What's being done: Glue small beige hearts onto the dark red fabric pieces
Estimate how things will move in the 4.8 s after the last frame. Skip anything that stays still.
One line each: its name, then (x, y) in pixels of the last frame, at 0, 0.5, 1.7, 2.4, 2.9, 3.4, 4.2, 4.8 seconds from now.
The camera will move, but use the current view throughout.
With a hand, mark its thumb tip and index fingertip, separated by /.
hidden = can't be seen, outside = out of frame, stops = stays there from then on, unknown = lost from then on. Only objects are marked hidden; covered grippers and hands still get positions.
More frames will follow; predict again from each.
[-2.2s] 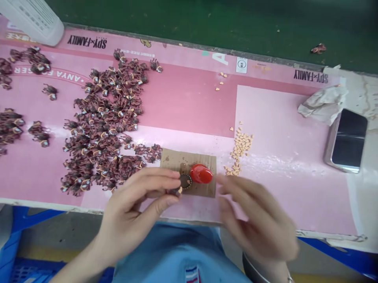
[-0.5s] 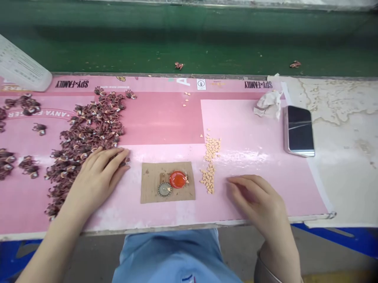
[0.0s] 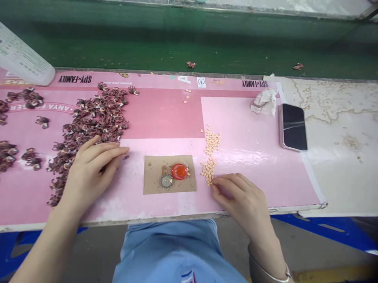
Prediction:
dark red fabric piece: hidden hidden (141, 193) (165, 215) (164, 199) (133, 64) (165, 65) (165, 65)
dark red fabric piece: (133, 90) (133, 90) (133, 90) (133, 90) (133, 90) (133, 90) (132, 92) (126, 136)
small beige heart: hidden (183, 213) (187, 172) (167, 211) (166, 196) hidden hidden hidden
left hand: (118, 158)/(127, 154) (171, 209)/(177, 213) (138, 197)/(146, 184) (158, 199)/(161, 199) (155, 194)/(163, 191) (127, 49)/(129, 66) (132, 81)/(127, 92) unknown
right hand: (216, 182)/(213, 185) (191, 203)/(187, 213) (194, 171)/(189, 177) (173, 205)/(170, 213) (190, 197)/(175, 187) (238, 167)/(236, 153) (223, 171)/(219, 173) (215, 173)/(212, 174)

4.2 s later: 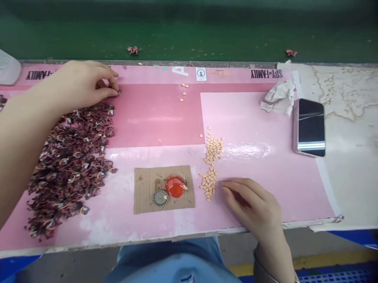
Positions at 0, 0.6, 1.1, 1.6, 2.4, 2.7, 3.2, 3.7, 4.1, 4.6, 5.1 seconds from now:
dark red fabric piece: (116, 90) (108, 149) (97, 237) hidden hidden hidden hidden (150, 229) (153, 221) (156, 225) (159, 239)
small beige heart: hidden hidden hidden hidden (168, 260) (168, 260) (169, 253) (185, 194) (184, 191) (185, 195) (162, 244)
right hand: (226, 185)/(220, 188) (216, 188)/(212, 188) (221, 188)/(216, 187) (180, 269)/(170, 273) (170, 260)/(164, 257) (175, 259)/(167, 257) (173, 249)/(169, 262) (193, 191)/(186, 201) (191, 190)/(185, 199) (190, 193)/(184, 205) (167, 233)/(162, 245)

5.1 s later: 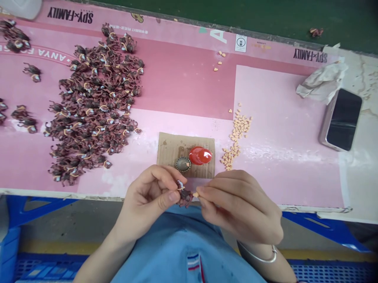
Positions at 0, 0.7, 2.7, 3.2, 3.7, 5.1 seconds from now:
dark red fabric piece: (184, 196) (182, 180) outside stops
small beige heart: (196, 194) (191, 177) hidden hidden hidden hidden
left hand: (181, 191)/(175, 194) (175, 178)/(181, 185) unknown
right hand: (201, 186)/(195, 195) (220, 177)/(208, 167) (239, 169)/(237, 163) (239, 168)/(234, 163) (234, 166)/(228, 164) (202, 188)/(210, 198)

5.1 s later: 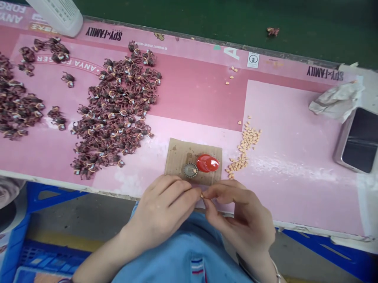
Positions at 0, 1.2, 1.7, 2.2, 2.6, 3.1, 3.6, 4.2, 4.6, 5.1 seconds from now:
dark red fabric piece: hidden (154, 155) (187, 196) (182, 193) (187, 204) (191, 209) (201, 184) (183, 0) outside outside
small beige heart: (202, 197) (219, 166) (214, 191) (215, 190) (206, 198) (195, 202) (209, 178) hidden hidden hidden
left hand: (196, 196)/(201, 195) (151, 156)/(160, 150) (184, 196)/(194, 189) (183, 193)/(192, 185) (179, 194)/(209, 183) (187, 196)/(207, 171) (180, 172)/(229, 155) (169, 12)/(167, 15) (153, 61)/(149, 70) (153, 55)/(149, 65)
right hand: (208, 195)/(216, 205) (225, 170)/(236, 186) (215, 192)/(245, 224) (216, 190)/(249, 219) (211, 194)/(239, 225) (202, 199)/(221, 231) (256, 180)/(274, 180) (280, 164)/(282, 166) (271, 164)/(272, 162) (252, 165)/(247, 164)

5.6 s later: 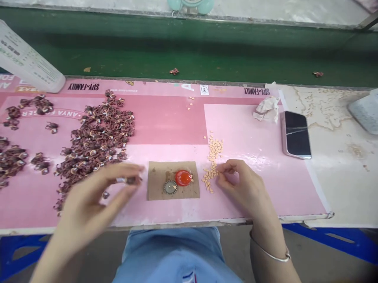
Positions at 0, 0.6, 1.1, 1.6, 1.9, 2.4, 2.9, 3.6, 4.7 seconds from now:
dark red fabric piece: (131, 181) (163, 222) (152, 214) (141, 205) (133, 199) (161, 220) hidden hidden (161, 201)
small beige heart: hidden hidden hidden hidden (209, 208) (199, 218) (186, 232) (183, 217) (199, 183)
left hand: (132, 180)/(138, 173) (177, 222)/(180, 229) (165, 211)/(174, 213) (156, 201)/(164, 199) (140, 199)/(147, 193) (168, 214)/(174, 214) (179, 225)/(181, 233) (169, 208)/(173, 213) (155, 203)/(160, 188)
right hand: (224, 174)/(222, 170) (183, 214)/(191, 244) (182, 209)/(184, 224) (202, 191)/(209, 200) (226, 199)/(223, 201) (207, 208)/(203, 215) (184, 226)/(181, 227) (183, 205)/(178, 213) (194, 185)/(187, 188)

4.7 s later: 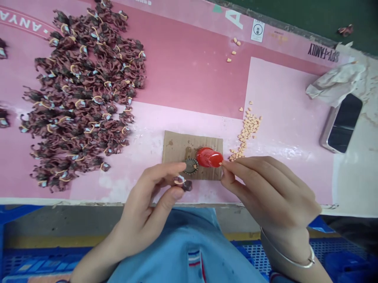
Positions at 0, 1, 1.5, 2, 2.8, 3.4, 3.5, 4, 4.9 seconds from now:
dark red fabric piece: (183, 184) (199, 199) (200, 166) (218, 93) outside stops
dark red fabric piece: hidden hidden hidden hidden (124, 40) (131, 160) (135, 157) (199, 209) hidden
small beige heart: (221, 164) (203, 198) (195, 166) hidden hidden hidden hidden hidden hidden
small beige heart: hidden hidden hidden hidden hidden (233, 175) (234, 175) (230, 217) (232, 167)
left hand: (177, 187)/(188, 169) (194, 191)/(201, 181) (187, 172)/(192, 152) unknown
right hand: (224, 167)/(220, 171) (211, 191)/(208, 199) unknown

